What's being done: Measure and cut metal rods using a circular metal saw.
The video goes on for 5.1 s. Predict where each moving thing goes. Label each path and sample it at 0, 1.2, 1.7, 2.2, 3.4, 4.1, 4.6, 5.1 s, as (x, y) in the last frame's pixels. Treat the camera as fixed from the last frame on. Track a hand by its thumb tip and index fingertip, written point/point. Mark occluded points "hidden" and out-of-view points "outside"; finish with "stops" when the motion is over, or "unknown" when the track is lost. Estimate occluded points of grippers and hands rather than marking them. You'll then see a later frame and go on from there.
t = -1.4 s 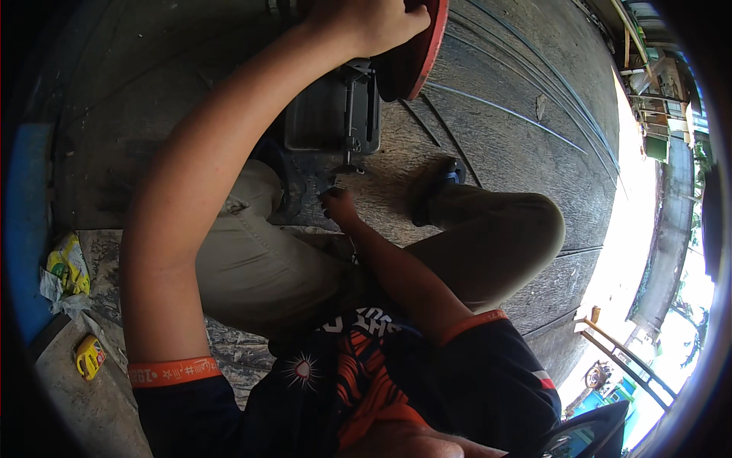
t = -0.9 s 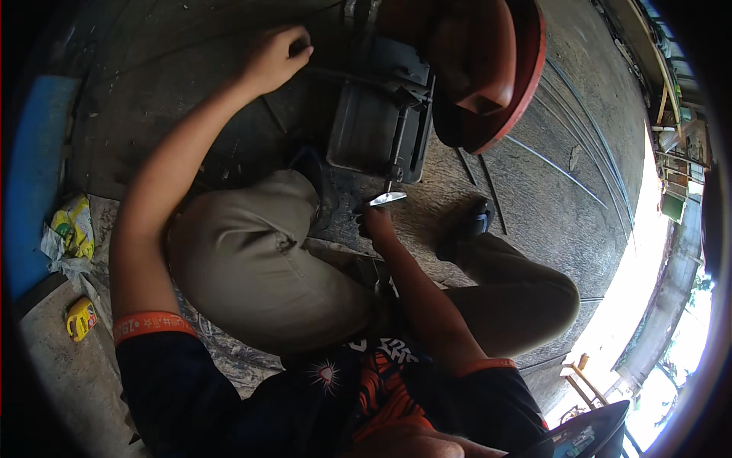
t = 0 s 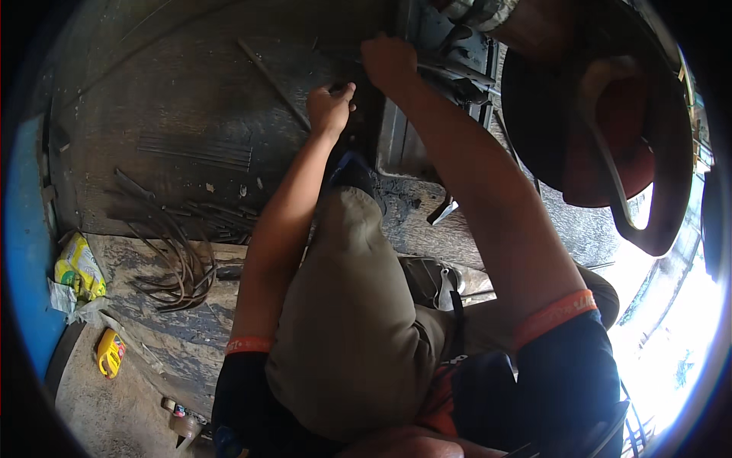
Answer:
short steel rod: (403, 60) (406, 69) (404, 69) (354, 80) hidden hidden hidden hidden
left hand: (353, 82)/(352, 91) (356, 63)/(363, 58) (366, 62)/(372, 58) (317, 81)/(320, 70) unknown
right hand: (373, 56)/(374, 55) (386, 74)/(385, 67) (396, 78)/(396, 66) (337, 89)/(334, 77) (682, 323)/(693, 284) unknown

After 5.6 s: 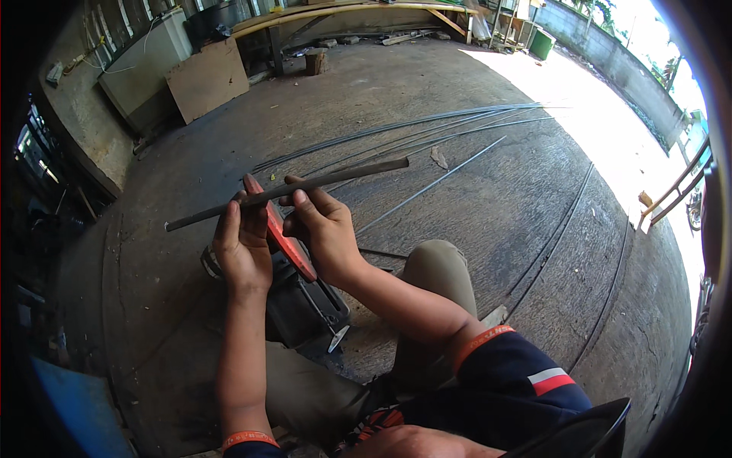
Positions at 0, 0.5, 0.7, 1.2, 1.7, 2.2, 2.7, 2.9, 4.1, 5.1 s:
short steel rod: (286, 190) (274, 193) (263, 197) (261, 199) (237, 204) (284, 200) (342, 199) (351, 216) (352, 300) (342, 301)
red circular chop saw: (280, 252) (280, 252) (280, 252) (280, 252) (280, 252) (280, 252) (280, 252) (266, 243) stops
left hand: (230, 206)/(242, 195) (223, 209)/(234, 193) (229, 209)/(236, 192) (247, 202)/(252, 190) (249, 202)/(253, 202) (275, 202)/(275, 203) (228, 205)/(230, 203) (232, 223)/(219, 216) (241, 239)/(239, 241) (237, 243)/(238, 242)
right hand: (299, 193)/(288, 179) (302, 193)/(286, 183) (307, 192)/(293, 187) (315, 190)/(303, 195) (292, 223)/(288, 205) (301, 221)/(301, 210) (345, 181)/(342, 181) (349, 205)/(350, 206) (345, 291)/(346, 305) (338, 295)/(344, 311)

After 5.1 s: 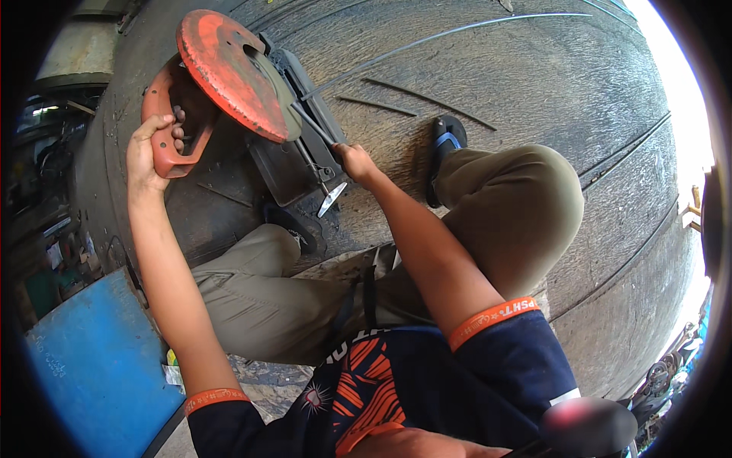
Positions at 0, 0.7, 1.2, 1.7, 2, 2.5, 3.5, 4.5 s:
right hand: (336, 144)/(342, 165) (328, 149)/(335, 160) (329, 147)/(335, 158) (327, 148)/(332, 156) (327, 149)/(332, 156) (325, 149)/(331, 155) stops

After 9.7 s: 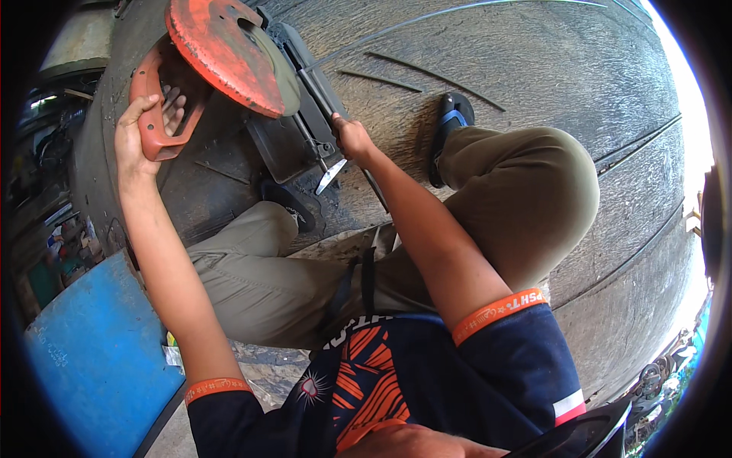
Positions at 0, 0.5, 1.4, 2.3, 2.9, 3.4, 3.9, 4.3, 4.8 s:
short steel rod: (343, 132) (337, 132) (335, 138) (335, 144) (334, 143) (334, 142) (341, 131) (342, 137) (337, 136)
right hand: (335, 114)/(336, 137) (329, 118)/(338, 141) (326, 122)/(337, 146) (321, 127)/(333, 148) (318, 130)/(325, 148) (316, 136)/(329, 146) (332, 119)/(333, 136) (332, 120)/(335, 142) (328, 123)/(334, 143)

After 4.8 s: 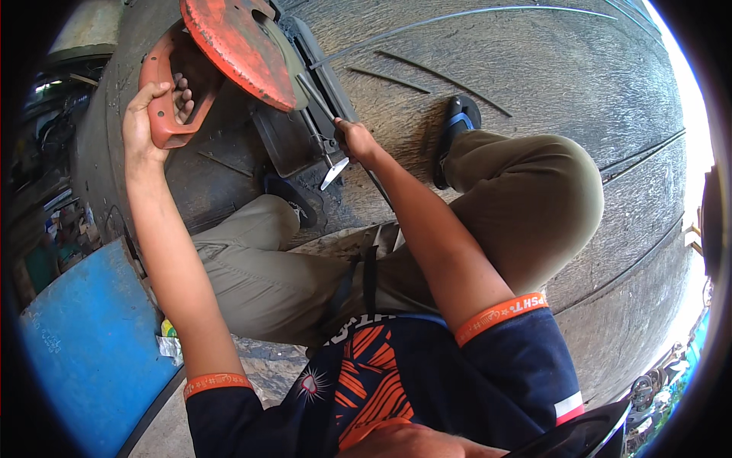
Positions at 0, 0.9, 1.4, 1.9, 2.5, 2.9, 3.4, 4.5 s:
short steel rod: (345, 133) (342, 137) (343, 138) (343, 137) (362, 129) (353, 135) (348, 137) (345, 137)
right hand: (337, 119)/(342, 139) (329, 125)/(331, 139) (327, 128)/(336, 138) (330, 132)/(342, 137) (354, 110)/(350, 133) (346, 114)/(342, 135) (335, 121)/(341, 143) (330, 130)/(342, 138)

